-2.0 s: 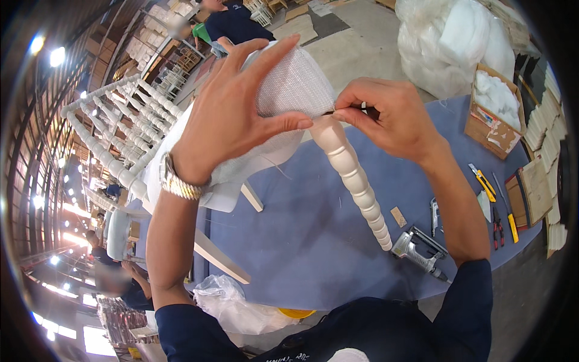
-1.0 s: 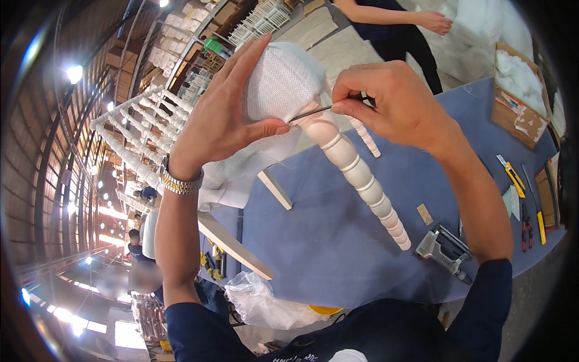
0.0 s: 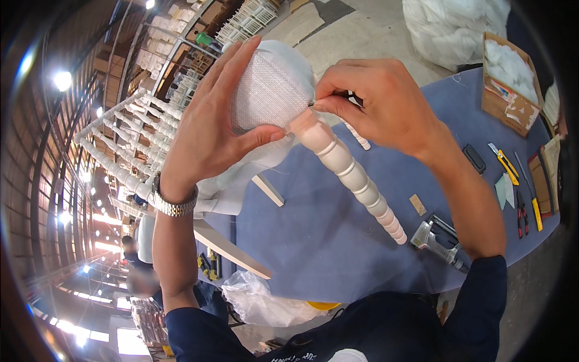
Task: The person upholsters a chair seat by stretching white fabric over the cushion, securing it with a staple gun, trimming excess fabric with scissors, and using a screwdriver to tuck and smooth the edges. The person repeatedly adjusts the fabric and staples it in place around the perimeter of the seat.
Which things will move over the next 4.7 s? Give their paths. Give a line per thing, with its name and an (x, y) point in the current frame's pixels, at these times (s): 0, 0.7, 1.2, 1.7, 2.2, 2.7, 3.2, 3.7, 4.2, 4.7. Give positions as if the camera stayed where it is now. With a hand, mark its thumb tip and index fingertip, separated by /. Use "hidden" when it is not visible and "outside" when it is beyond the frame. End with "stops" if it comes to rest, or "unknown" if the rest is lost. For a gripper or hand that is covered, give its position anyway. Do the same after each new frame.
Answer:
white wooden chair with upholstered seat: (252, 113) (247, 117) (251, 116) (240, 129) (213, 148) (208, 146) (215, 146) (205, 159) (225, 148) (242, 139)
thin black screwdriver: (337, 99) (337, 114) (348, 108) (323, 95) (321, 110) (323, 106) (459, 203) (442, 212) stops
silver pneumatic staple gun: (436, 241) (436, 241) (436, 241) (436, 241) (436, 241) (436, 241) (436, 241) (403, 291) (342, 269) (278, 228)
left hand: (285, 138)/(259, 38) (286, 141)/(261, 40) (290, 146)/(263, 42) (283, 132)/(263, 41) (286, 133)/(272, 52) (287, 128)/(236, 62) (282, 123)/(230, 61) (288, 114)/(233, 60) (281, 132)/(222, 70) (277, 143)/(217, 79)
right hand: (324, 102)/(329, 95) (348, 111)/(353, 107) (327, 112)/(332, 107) (292, 120)/(317, 85) (286, 119)/(312, 84) (287, 115)/(314, 82) (453, 206)/(461, 197) (441, 246)/(444, 224) (361, 287)/(338, 262) (329, 216)/(300, 205)

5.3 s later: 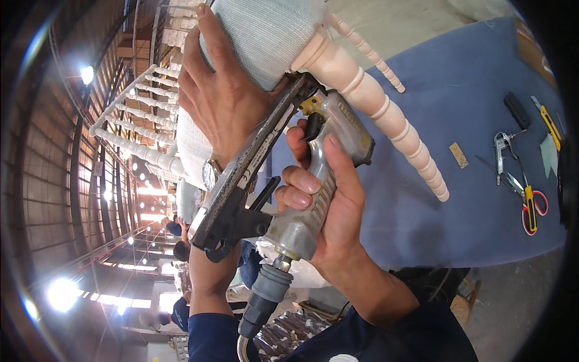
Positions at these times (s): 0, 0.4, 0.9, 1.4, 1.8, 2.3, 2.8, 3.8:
white wooden chair with upholstered seat: (237, 68) (236, 82) (236, 54) (241, 58) (247, 67) (246, 81) (250, 80) (255, 146)
silver pneumatic staple gun: (294, 167) (300, 167) (323, 181) (299, 165) (303, 171) (317, 188) (304, 188) (518, 271)
left hand: (289, 71)/(203, 8) (300, 72)/(216, 8) (275, 67)/outside (271, 78)/(206, 4) (277, 84)/(215, 8) (280, 91)/(212, 8) (282, 91)/(227, 21) (312, 117)/(316, 64)
right hand: (337, 138)/(307, 125) (339, 138)/(312, 127) (357, 157)/(329, 147) (334, 134)/(301, 126) (338, 140)/(310, 135) (355, 160)/(319, 149) (341, 154)/(309, 149) (516, 261)/(527, 248)

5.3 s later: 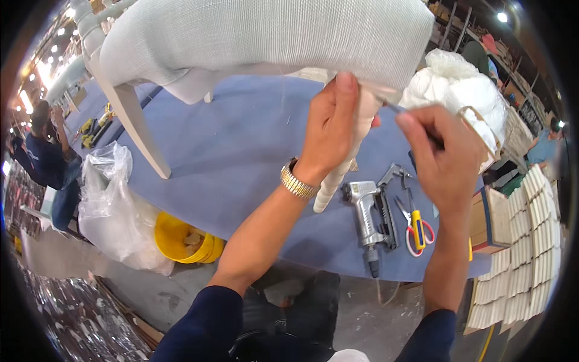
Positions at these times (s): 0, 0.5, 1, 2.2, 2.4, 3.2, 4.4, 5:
white wooden chair with upholstered seat: (249, 41) (256, 41) (258, 38) (261, 23) (255, 24) (261, 16) (259, 14) (264, 1)
thin black screwdriver: (403, 111) (396, 92) (398, 92) (390, 98) (393, 97) (397, 106) (402, 124) (347, 124)
left hand: (332, 70)/(377, 104) (339, 67)/(380, 99) (338, 68)/(378, 97) (315, 65)/(374, 91) (337, 72)/(376, 100) (319, 66)/(373, 92) (345, 68)/(371, 100) (327, 60)/(422, 15)
right hand: (403, 119)/(411, 124) (394, 95)/(405, 96) (389, 94)/(406, 101) (395, 107)/(406, 117) (393, 102)/(405, 111) (397, 112)/(412, 121) (403, 130)/(411, 137) (348, 128)/(353, 133)

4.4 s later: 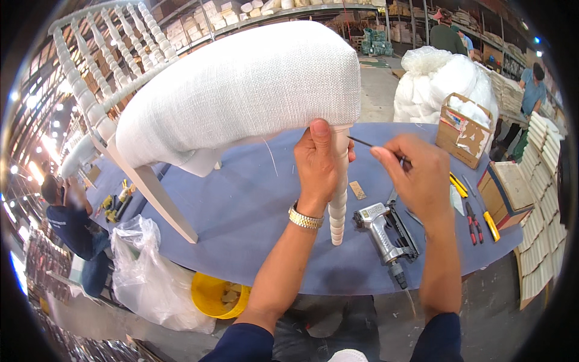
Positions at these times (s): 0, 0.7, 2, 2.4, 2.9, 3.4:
white wooden chair with upholstered seat: (237, 95) (234, 93) (273, 98) (277, 89) (283, 84) (319, 76)
thin black screwdriver: (375, 148) (333, 164) (354, 131) (356, 127) (374, 161) (348, 131)
left hand: (312, 121)/(348, 136) (296, 121)/(348, 55) (308, 132)/(368, 39) (306, 130)/(355, 31) (299, 130)/(350, 107) (315, 136)/(346, 101)
right hand: (377, 152)/(387, 156) (329, 168)/(336, 170) (348, 136)/(358, 134) (348, 127)/(357, 126) (373, 165)/(375, 165) (348, 135)/(349, 131)

